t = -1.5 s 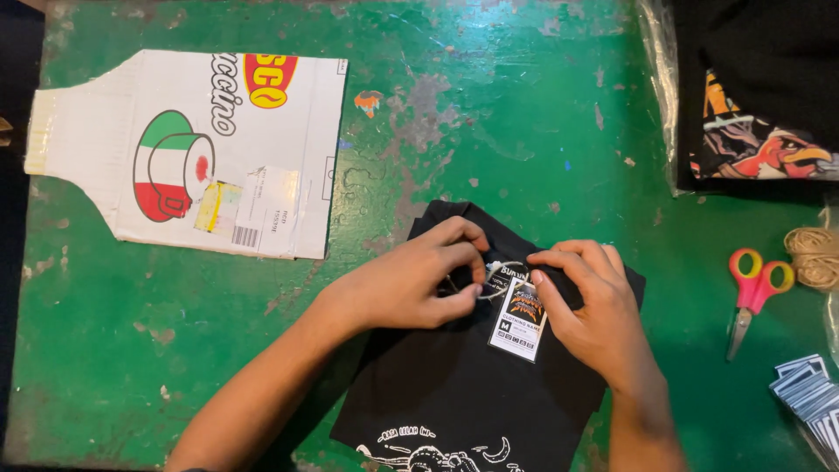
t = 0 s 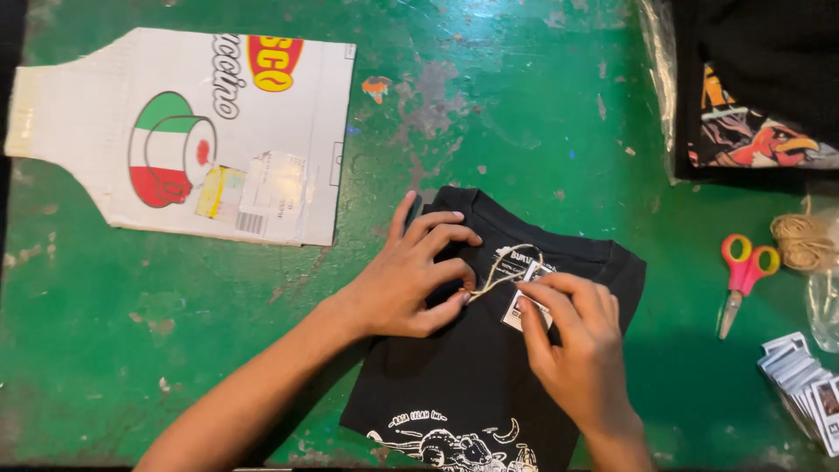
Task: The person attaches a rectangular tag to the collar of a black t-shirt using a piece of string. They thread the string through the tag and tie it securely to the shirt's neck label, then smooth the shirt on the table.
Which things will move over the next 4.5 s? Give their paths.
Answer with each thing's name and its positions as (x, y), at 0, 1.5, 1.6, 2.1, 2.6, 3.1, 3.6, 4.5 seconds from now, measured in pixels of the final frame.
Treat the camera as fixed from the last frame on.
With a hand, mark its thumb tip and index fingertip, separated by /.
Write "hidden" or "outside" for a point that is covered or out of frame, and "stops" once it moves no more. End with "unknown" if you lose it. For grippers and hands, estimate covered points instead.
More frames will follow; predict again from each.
rectangular hang tag: (531, 299) (533, 299) (534, 296) (533, 290) (538, 282) (539, 292) (527, 299) (534, 302)
piece of twine: (502, 271) (550, 256) (550, 246) (530, 243) (522, 230) (517, 240) (496, 248) (533, 261)
left hand: (463, 295)/(466, 288) (533, 256)/(535, 244) (531, 249)/(536, 234) (521, 250)/(532, 233) (519, 233)/(533, 217) (514, 242)/(539, 231) (502, 247)/(536, 221) (509, 256)/(516, 259)
right hand: (524, 301)/(521, 284) (586, 255)/(582, 247) (578, 245)/(575, 239) (553, 264)/(551, 254) (547, 245)/(546, 233) (536, 252)/(541, 245) (508, 262)/(506, 232) (520, 293)/(518, 278)

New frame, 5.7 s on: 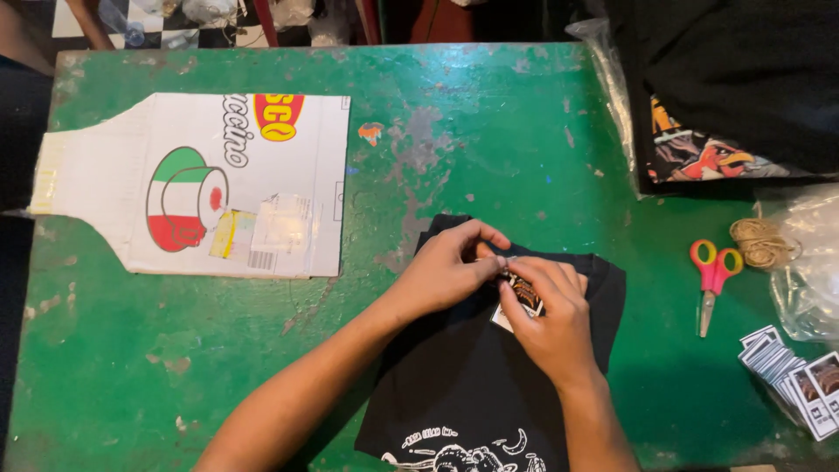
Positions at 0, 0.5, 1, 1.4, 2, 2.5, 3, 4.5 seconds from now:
rectangular hang tag: (519, 302) (516, 315) (545, 314) (539, 313) (524, 299) (519, 303) (519, 300) (537, 307)
left hand: (501, 267)/(506, 252) (505, 270)/(512, 252) (505, 267)/(510, 252) (497, 258)/(503, 250) (488, 244)/(494, 240) (492, 237)/(502, 237) (506, 253)/(520, 248) (502, 260)/(504, 247)
right hand: (502, 284)/(505, 267) (500, 294)/(512, 288) (528, 282)/(526, 279) (517, 305)/(522, 315) (492, 327)/(506, 321) (499, 338)/(506, 332) (503, 326)/(508, 325) (518, 243)/(513, 234)

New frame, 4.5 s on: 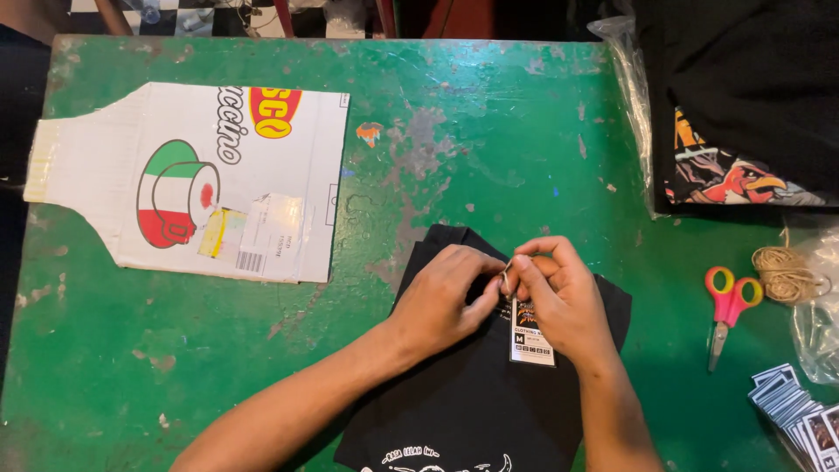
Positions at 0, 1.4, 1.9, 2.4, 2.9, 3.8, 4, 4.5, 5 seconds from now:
rectangular hang tag: (532, 330) (527, 325) (511, 317) (508, 307) (507, 318) (510, 328) (510, 329) (511, 317) (513, 312)
piece of twine: (507, 273) (513, 263) (508, 261) (501, 248) (505, 261) (512, 276) stops
left hand: (499, 279)/(502, 266) (499, 283)/(495, 281) (505, 279)/(501, 277) (506, 264)/(499, 269) (500, 282)/(491, 289) (512, 295)/(499, 291) (509, 296)/(498, 292) (494, 282)/(485, 271) (481, 283)/(474, 276)
right hand: (518, 260)/(514, 249) (515, 296)/(511, 281) (521, 282)/(513, 265) (520, 274)/(512, 257) (515, 283)/(505, 269) (517, 285)/(516, 284) (519, 284)/(521, 288) (528, 277)/(533, 277) (535, 274)/(538, 274)

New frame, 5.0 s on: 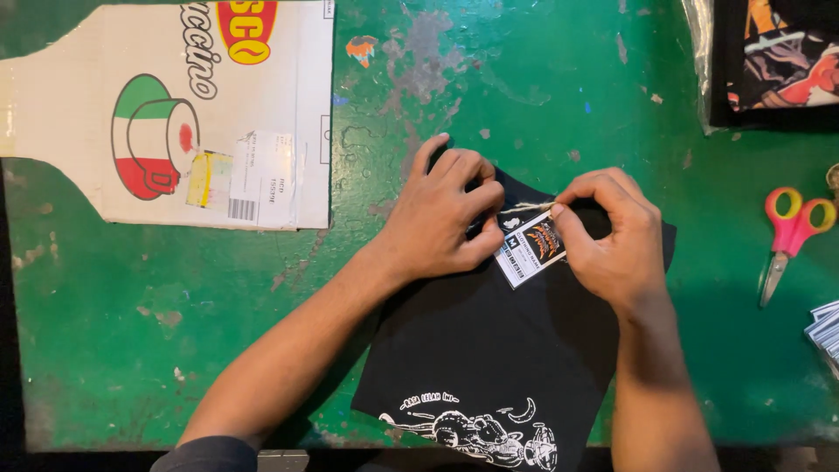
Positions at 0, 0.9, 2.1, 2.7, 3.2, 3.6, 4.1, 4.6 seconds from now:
rectangular hang tag: (532, 249) (536, 274) (537, 267) (538, 265) (540, 266) (540, 265) (544, 268) (542, 275)
piece of twine: (528, 207) (524, 225) (526, 222) (528, 222) (530, 224) (533, 224) (531, 222) (494, 225)
left hand: (496, 217)/(487, 209) (482, 202)/(508, 191) (515, 213)/(502, 206) (515, 212)/(508, 204) (521, 229)/(513, 213) (520, 224)/(508, 216) (510, 208)/(513, 189) (491, 196)/(505, 183)
right hand: (558, 205)/(562, 204) (514, 309)/(510, 286) (539, 233)/(545, 234) (542, 233)/(541, 228) (546, 230)/(547, 232) (548, 232)/(552, 237) (610, 234)/(609, 228) (518, 284)/(554, 238)

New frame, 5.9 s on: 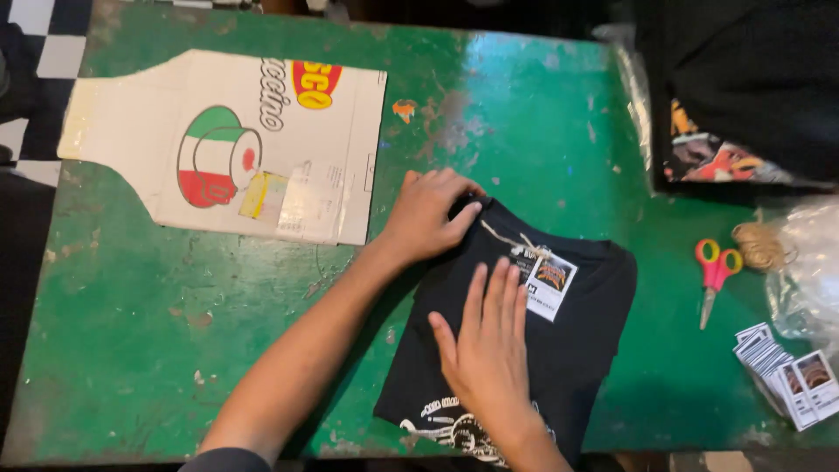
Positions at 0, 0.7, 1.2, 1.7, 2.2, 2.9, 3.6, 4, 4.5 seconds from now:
folded black t-shirt with white print: (509, 334) (509, 334) (509, 334) (509, 334) (509, 334) (509, 334) (508, 341) (517, 289) (498, 288)
left hand: (478, 207)/(481, 199) (477, 204)/(477, 194) (438, 274)/(449, 243) (429, 369)/(421, 316) (471, 384)/(466, 318) (476, 331)/(483, 275) (452, 274)/(425, 221) (424, 246)/(412, 195) (416, 245)/(419, 215)
right hand: (434, 316)/(481, 268) (415, 353)/(451, 293) (408, 421)/(403, 353) (464, 246)/(461, 195) (458, 252)/(455, 195) (513, 413)/(525, 356) (577, 341)/(613, 327) (593, 275)/(634, 251) (574, 223)/(580, 200)

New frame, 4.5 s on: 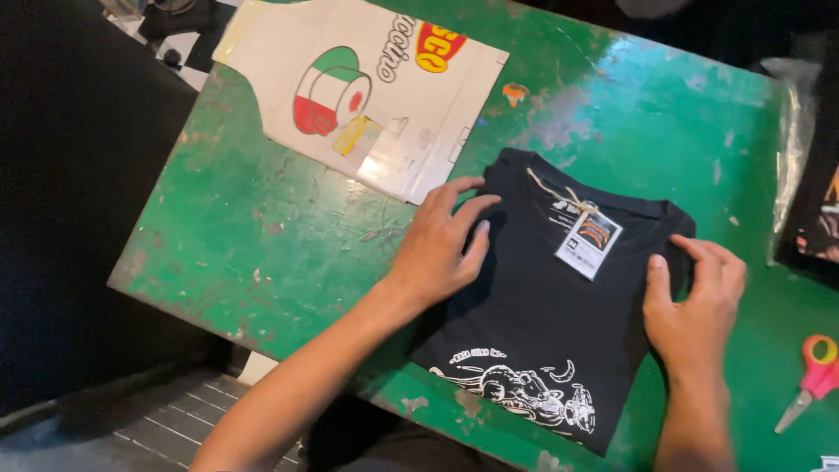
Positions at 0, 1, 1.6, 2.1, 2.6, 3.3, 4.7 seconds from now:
left hand: (483, 226)/(496, 198) (542, 228)/(557, 188) (541, 228)/(551, 203) (539, 225)/(544, 199) (501, 210)/(512, 175) (399, 144)/(366, 99) (285, 99)/(297, 97)
right hand: (660, 261)/(677, 238) (674, 270)/(726, 235) (673, 265)/(757, 236) (713, 266)/(765, 271) (683, 265)/(744, 247) (699, 260)/(742, 239) (421, 213)/(423, 172)

